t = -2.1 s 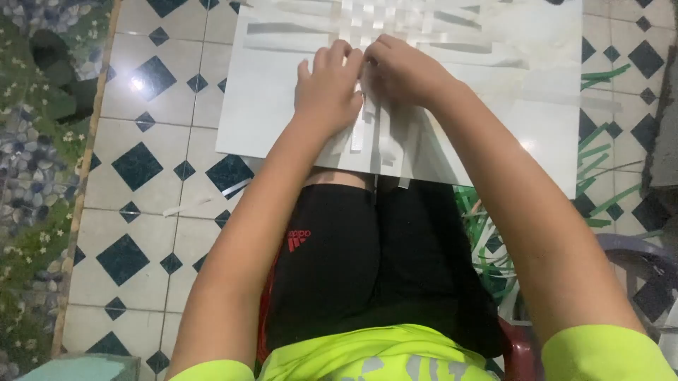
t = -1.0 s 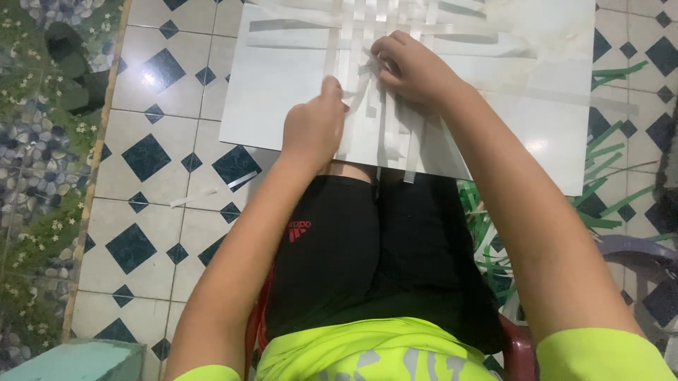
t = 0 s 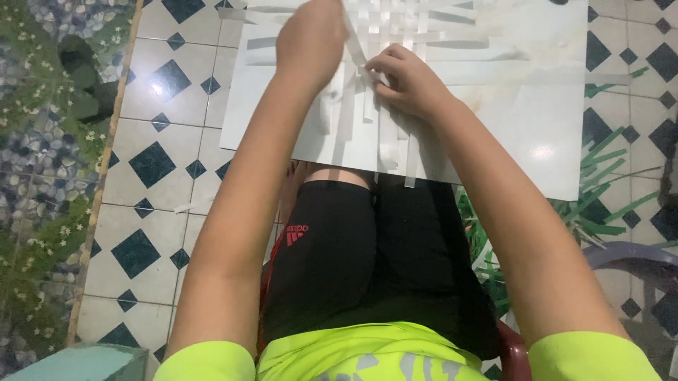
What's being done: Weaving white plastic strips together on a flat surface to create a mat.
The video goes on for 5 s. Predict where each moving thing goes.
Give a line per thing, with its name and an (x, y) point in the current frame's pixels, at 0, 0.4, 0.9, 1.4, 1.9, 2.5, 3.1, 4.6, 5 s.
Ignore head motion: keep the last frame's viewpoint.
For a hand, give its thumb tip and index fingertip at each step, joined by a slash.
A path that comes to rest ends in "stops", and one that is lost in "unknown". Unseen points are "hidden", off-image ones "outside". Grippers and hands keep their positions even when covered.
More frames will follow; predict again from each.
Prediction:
white plastic strip: (493, 74) (497, 75) (495, 76) (471, 75) (474, 80) (454, 76) (435, 74) (429, 69) (434, 66)
white plastic strip: (355, 48) (371, 64) (371, 64) (371, 64) (371, 64) (371, 64) (371, 64) (371, 64) hidden
left hand: (323, 27)/(329, 36) (378, 105)/(369, 108) (351, 91)/(344, 78) (354, 89)/(349, 82) (358, 93)/(352, 76) (359, 92)/(355, 73) (344, 89)/(337, 66) (335, 76)/(333, 67) (304, 72)/(316, 62)
right hand: (376, 84)/(367, 72) (380, 87)/(382, 78) (386, 80)/(382, 79) (492, 80)/(490, 72) (492, 78)/(494, 78) (463, 74)/(465, 76) (451, 73)/(455, 76) (443, 71)/(447, 67) (342, 100)/(344, 66)

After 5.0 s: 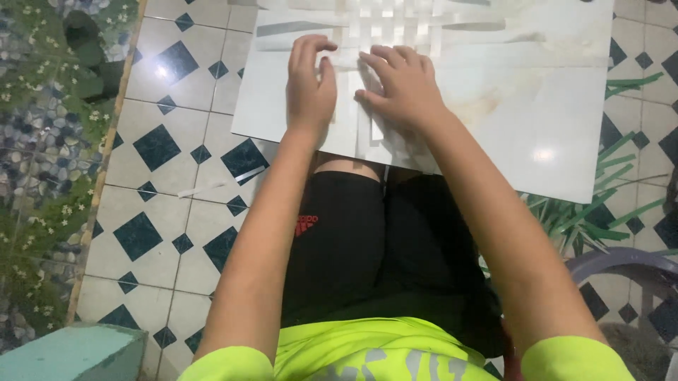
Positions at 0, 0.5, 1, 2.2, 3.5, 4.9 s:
white plastic strip: (342, 32) (342, 32) (330, 46) (335, 76) (343, 20) (343, 20)
left hand: (323, 61)/(336, 50) (343, 138)/(349, 127) (334, 124)/(342, 140) (320, 25)/(338, 14) (346, 76)/(335, 36) (347, 78)/(343, 46)
right hand: (359, 92)/(362, 57) (354, 64)/(360, 60) (391, 69)/(370, 55) (384, 70)/(363, 62) (498, 70)/(496, 63) (460, 61)/(459, 61)

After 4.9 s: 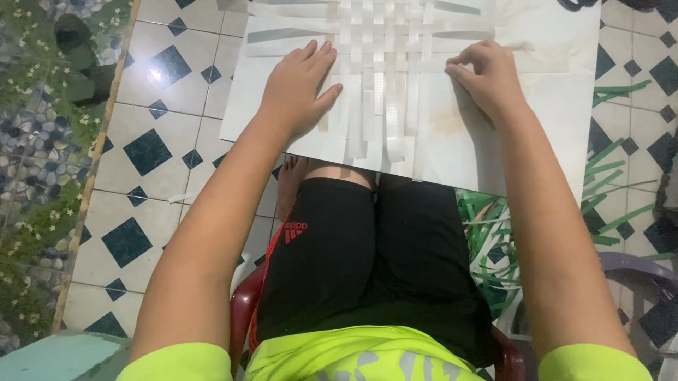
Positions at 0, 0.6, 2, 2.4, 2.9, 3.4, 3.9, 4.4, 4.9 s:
white plastic strip: (434, 66) (416, 60) (407, 70) stops
left hand: (338, 84)/(334, 52) (338, 86)/(336, 53) (344, 109)/(348, 60) (314, 67)/(313, 31) (337, 29)/outside (342, 31)/outside (341, 32)/outside (341, 33)/outside (351, 39)/(337, 1)
right hand: (451, 68)/(450, 68) (434, 57)/(437, 59) (417, 92)/(418, 62) (446, 82)/(443, 56) (430, 37)/outside (431, 32)/(441, 5) (458, 21)/outside (482, 11)/outside outside

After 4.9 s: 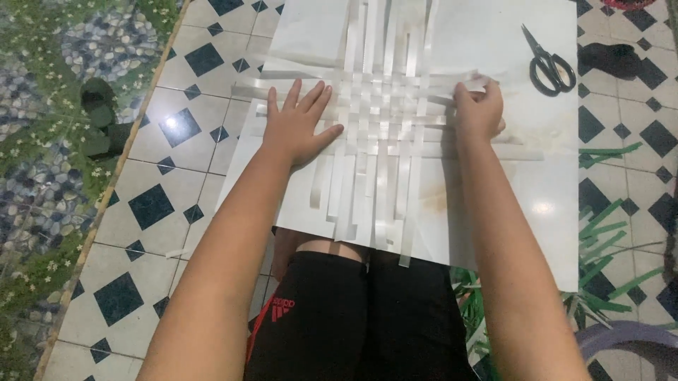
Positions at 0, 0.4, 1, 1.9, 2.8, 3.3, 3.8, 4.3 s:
left hand: (342, 126)/(331, 91) (345, 126)/(330, 90) (343, 128)/(330, 91) (342, 127)/(330, 90) (341, 128)/(331, 91) (341, 129)/(331, 91) (339, 124)/(330, 90) (328, 109)/(310, 78)
right hand: (458, 88)/(473, 79) (476, 88)/(471, 89) (493, 99)/(487, 102) (423, 111)/(429, 101) (420, 135)/(423, 97) (417, 135)/(423, 99) (416, 128)/(419, 104) (432, 119)/(426, 111)

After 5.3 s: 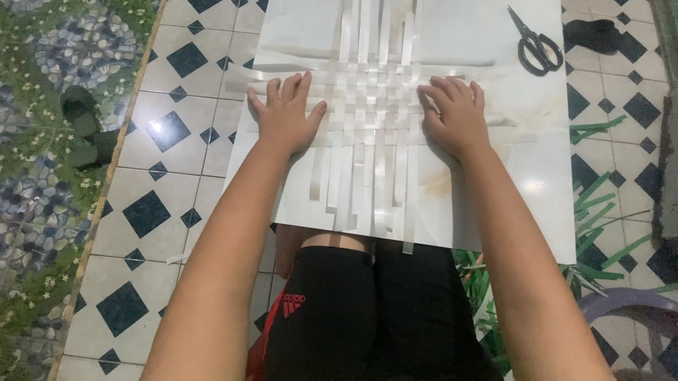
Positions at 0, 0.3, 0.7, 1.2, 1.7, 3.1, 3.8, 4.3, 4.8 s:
left hand: (322, 102)/(307, 75) (323, 101)/(310, 78) (317, 102)/(309, 71) (313, 100)/(309, 74) (303, 95)/(308, 87) (316, 124)/(316, 88) (324, 124)/(319, 91) (318, 140)/(319, 91) (313, 133)/(320, 91)
right hand: (432, 109)/(420, 93) (434, 112)/(423, 97) (428, 114)/(436, 113) (506, 110)/(494, 93) (492, 113)/(481, 92) (414, 128)/(405, 108) (414, 145)/(405, 112) (415, 144)/(405, 113) (409, 137)/(404, 111)

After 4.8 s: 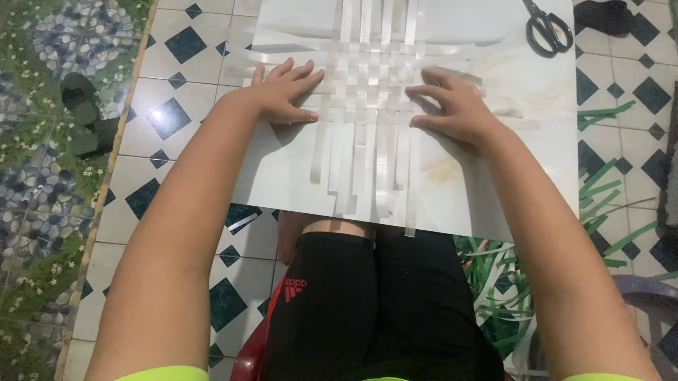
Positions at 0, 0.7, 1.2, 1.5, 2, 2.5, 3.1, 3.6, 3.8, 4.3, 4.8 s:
left hand: (315, 117)/(322, 73) (324, 96)/(323, 76) (321, 93)/(323, 70) (316, 84)/(325, 71) (377, 88)/(340, 50) (383, 87)/(345, 51) (387, 96)/(348, 61) stops
right hand: (412, 120)/(407, 94) (445, 94)/(442, 83) (467, 116)/(478, 99) (438, 142)/(443, 121) (439, 143)/(439, 118) (435, 141)/(431, 117) (435, 140)/(434, 124) (424, 113)/(429, 120) (424, 112)/(430, 112) (424, 115)/(436, 113) (428, 116)/(434, 119)

